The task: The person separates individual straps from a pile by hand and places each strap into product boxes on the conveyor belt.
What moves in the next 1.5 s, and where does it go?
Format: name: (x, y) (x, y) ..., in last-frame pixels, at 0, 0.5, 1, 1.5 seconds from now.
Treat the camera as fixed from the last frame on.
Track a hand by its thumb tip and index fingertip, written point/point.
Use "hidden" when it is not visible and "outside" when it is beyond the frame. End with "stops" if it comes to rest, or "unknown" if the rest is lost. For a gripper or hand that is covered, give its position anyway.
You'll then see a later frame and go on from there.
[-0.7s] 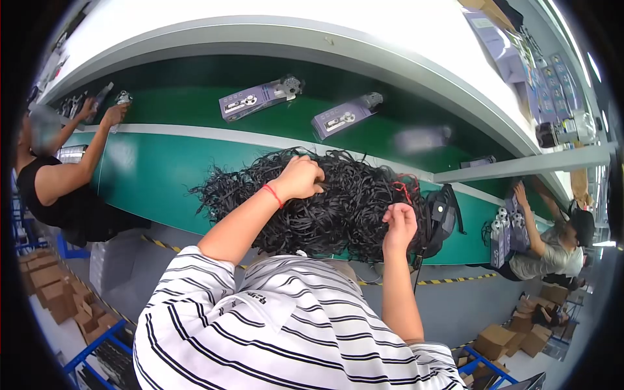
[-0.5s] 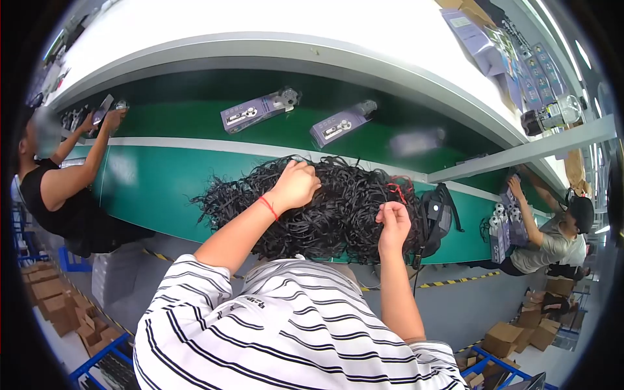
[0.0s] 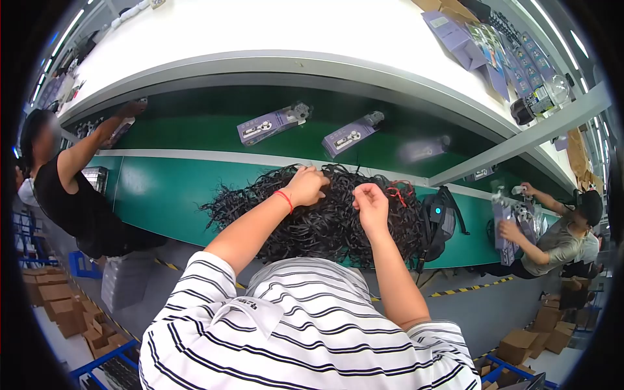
black strap: hidden (372, 164) (208, 113) (263, 168)
left hand: (323, 189)/(322, 186) (373, 152)/(364, 160) unknown
right hand: (356, 190)/(357, 191) (352, 170)/(347, 161) (376, 177)/(374, 193) (285, 144)/(285, 165)

